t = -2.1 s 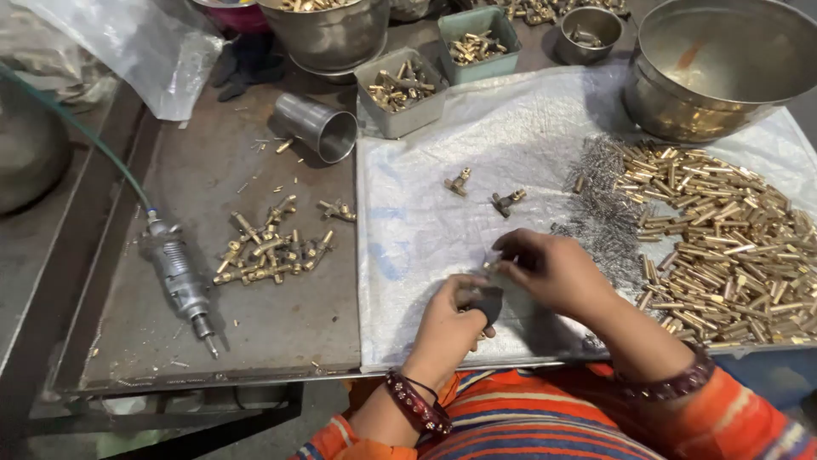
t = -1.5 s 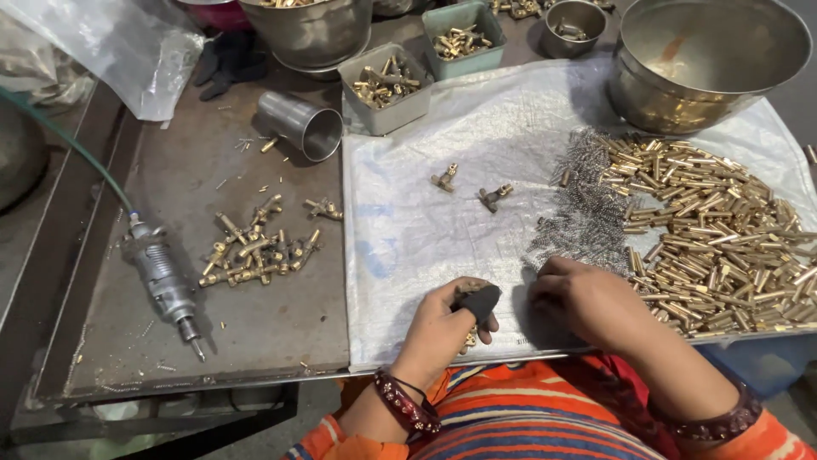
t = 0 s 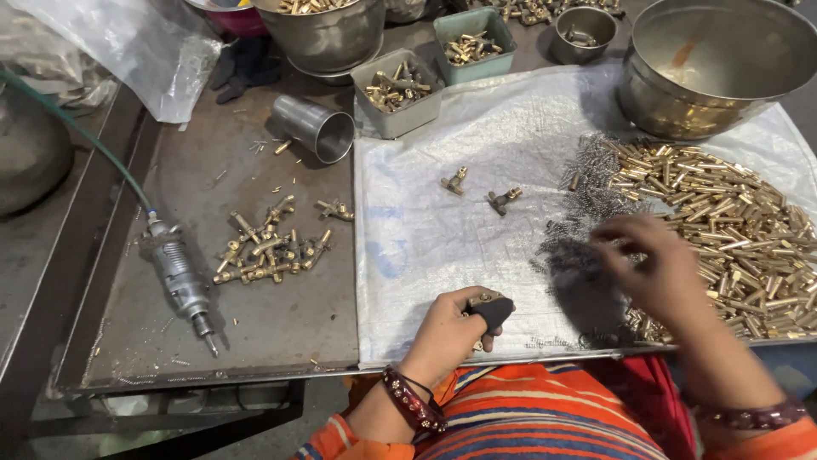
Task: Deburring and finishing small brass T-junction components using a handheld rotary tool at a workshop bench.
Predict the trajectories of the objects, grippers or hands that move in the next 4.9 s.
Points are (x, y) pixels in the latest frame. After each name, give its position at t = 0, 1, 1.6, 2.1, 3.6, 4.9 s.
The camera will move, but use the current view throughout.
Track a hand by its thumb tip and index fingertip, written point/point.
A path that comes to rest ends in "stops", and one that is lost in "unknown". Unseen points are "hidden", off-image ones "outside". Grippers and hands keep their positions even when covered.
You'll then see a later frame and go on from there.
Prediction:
handful of brass T-junctions: (481, 310) (485, 308) (483, 308) (483, 310) (485, 320) (482, 343)
left hand: (488, 319)/(508, 307) (497, 322)/(512, 309) (492, 327)/(509, 311) (500, 323)/(508, 310) (501, 336)/(507, 327) (499, 314)/(509, 332)
right hand: (595, 252)/(592, 235) (546, 293)/(538, 276) (517, 318)/(509, 300) (518, 316)/(511, 302) (508, 310)/(499, 300) (510, 322)/(502, 296)

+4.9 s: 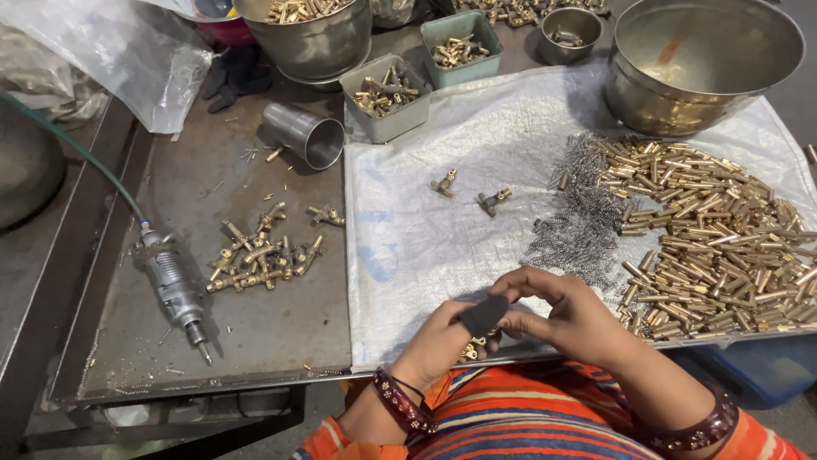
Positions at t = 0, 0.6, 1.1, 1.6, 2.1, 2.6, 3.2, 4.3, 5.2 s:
handful of brass T-junctions: (477, 342) (471, 324) (468, 325) (465, 320) (467, 328) (466, 329) (462, 320) (463, 321) (455, 321)
left hand: (494, 314)/(504, 331) (480, 293)/(497, 316) (477, 285)/(494, 313) (470, 285)/(486, 305) (477, 282)/(490, 310) (477, 285)/(491, 316) (464, 280)/(482, 306) (466, 283)/(484, 304) (450, 279)/(471, 304)
right hand: (503, 321)/(495, 296) (526, 299)/(517, 268) (514, 317)/(504, 302) (520, 330)/(510, 318) (595, 286)/(589, 271) (628, 304)/(629, 295) (631, 320)/(624, 305) (619, 309)/(622, 296) (478, 311)/(474, 295)

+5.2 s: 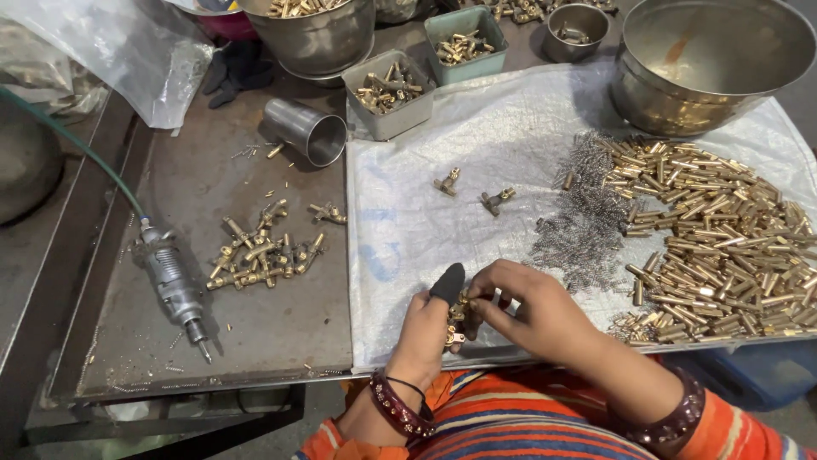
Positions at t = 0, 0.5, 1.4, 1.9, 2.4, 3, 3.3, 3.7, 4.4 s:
handful of brass T-junctions: (457, 321) (457, 319) (461, 322) (463, 323) (464, 323) (442, 313) (285, 274) hidden hidden
brass T-junction fitting: (497, 201) (497, 201) (497, 201) (497, 201) (497, 201) (497, 201) (497, 201) (497, 201) (512, 212)
left hand: (452, 279)/(473, 304) (450, 271)/(469, 300) (462, 288)/(473, 295) (467, 292)/(482, 298) (462, 279)/(473, 294) (437, 271)/(458, 289) (312, 272)/(308, 254) (379, 263)/(369, 244) (504, 225)/(509, 203)
right hand: (480, 311)/(476, 295) (478, 314)/(481, 299) (477, 317)/(480, 297) (484, 316)/(489, 305) (483, 318)/(488, 304) (483, 313)/(485, 302) (482, 316)/(486, 305) (485, 314)/(488, 303) (484, 338)/(485, 324)

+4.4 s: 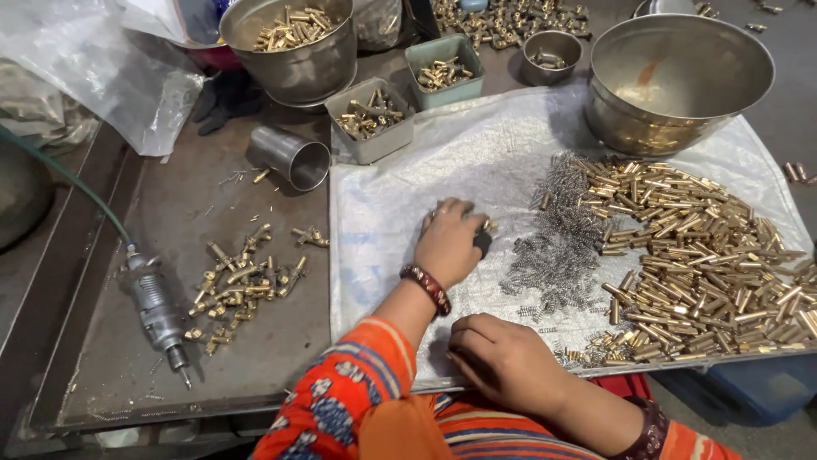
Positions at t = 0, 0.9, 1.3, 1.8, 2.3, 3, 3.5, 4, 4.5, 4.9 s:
brass T-junction fitting: (434, 215) (450, 296) (373, 261) (464, 348) (468, 347) (455, 328) (421, 305) (456, 333) (451, 337) (446, 328)
brass T-junction fitting: (486, 230) (456, 269) stops
left hand: (480, 243)/(484, 221) (418, 304)/(447, 285) (396, 260)/(393, 246) (463, 363)/(468, 338) (462, 368)/(471, 350) (461, 345)/(477, 332) (428, 332)/(447, 306) (450, 355)/(467, 330) (453, 360)/(474, 340) (451, 351)/(474, 329)
right hand: (456, 358)/(456, 344) (421, 380)/(405, 366) (413, 367)/(411, 358) (481, 346)/(468, 335) (486, 352)/(475, 338) (495, 318)/(482, 291) (506, 316)/(491, 296) (482, 315)/(476, 306) (468, 341)/(462, 327) (603, 296)/(608, 279)

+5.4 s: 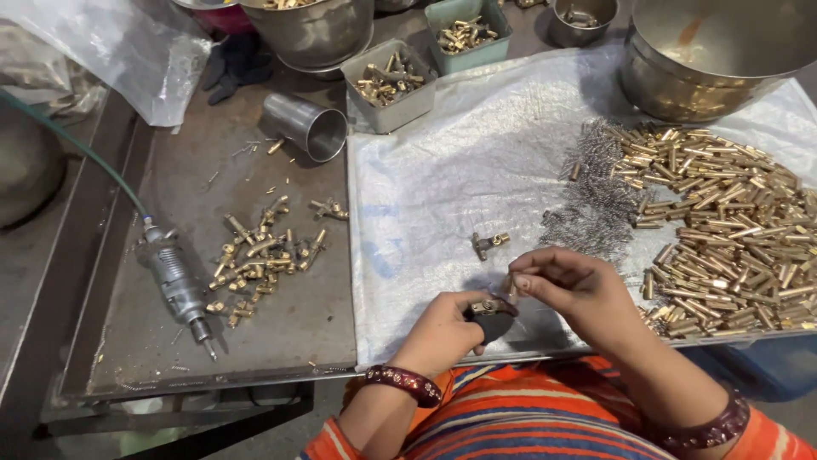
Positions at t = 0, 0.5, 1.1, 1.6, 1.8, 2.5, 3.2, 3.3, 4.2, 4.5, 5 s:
brass T-junction fitting: (488, 307) (492, 313) (467, 313) (465, 312) (462, 302) (464, 305) (465, 311) (458, 319) hidden hidden hidden
brass T-junction fitting: (489, 243) (489, 243) (489, 243) (489, 243) (489, 243) (489, 243) (489, 243) (481, 245) (466, 285) (468, 299) (475, 295)
left hand: (483, 329)/(505, 310) (488, 338)/(502, 329) (476, 286)/(487, 310) (467, 276)/(483, 306) (459, 272)/(479, 306) (455, 272)/(474, 303) (461, 271)/(481, 312) (468, 281)/(476, 304) (474, 298)/(484, 299) (489, 308)/(494, 299) (490, 311)/(506, 301)
right hand: (527, 283)/(517, 272) (508, 306)/(502, 295) (612, 274)/(608, 257) (604, 323)/(598, 308) (596, 327)/(592, 310) (482, 313)/(484, 298) (486, 305)/(489, 291) (492, 275)/(488, 256) (507, 285)/(499, 259) (535, 283)/(525, 264) (548, 280)/(542, 266)

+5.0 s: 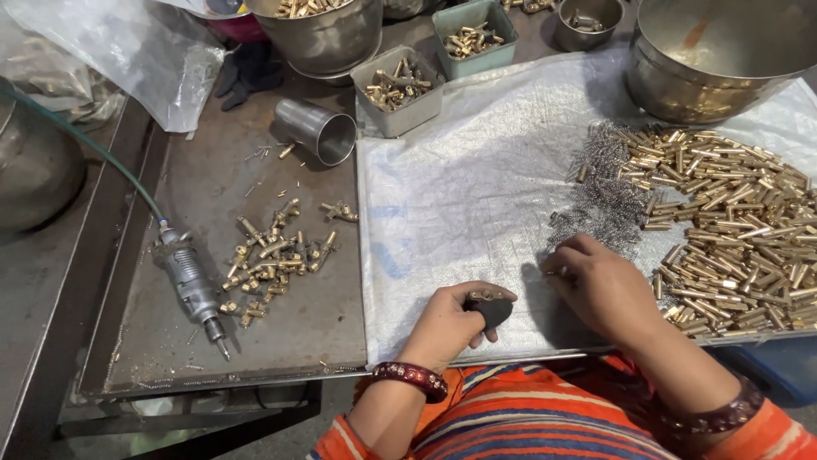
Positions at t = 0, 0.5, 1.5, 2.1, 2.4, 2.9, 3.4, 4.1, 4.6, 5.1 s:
brass T-junction fitting: (483, 296) (489, 299) (484, 300) (491, 313) (490, 313) (485, 303) (485, 305) (479, 292) (485, 298) (487, 301)
left hand: (498, 312)/(514, 302) (498, 313)/(511, 303) (494, 320)/(504, 307) (493, 332)/(511, 315) (495, 335)/(508, 322) (489, 328)/(517, 311) (494, 328)/(514, 314) (488, 308)/(504, 291) (504, 311)/(511, 308) (499, 318)/(509, 305)
right hand: (556, 281)/(549, 267) (527, 308)/(512, 293) (522, 306)/(521, 306) (514, 312)/(512, 297) (511, 319)/(507, 307) (616, 275)/(625, 257) (689, 288)/(686, 267) (544, 288)/(527, 256) (524, 315)/(515, 298) (535, 285)/(526, 272)

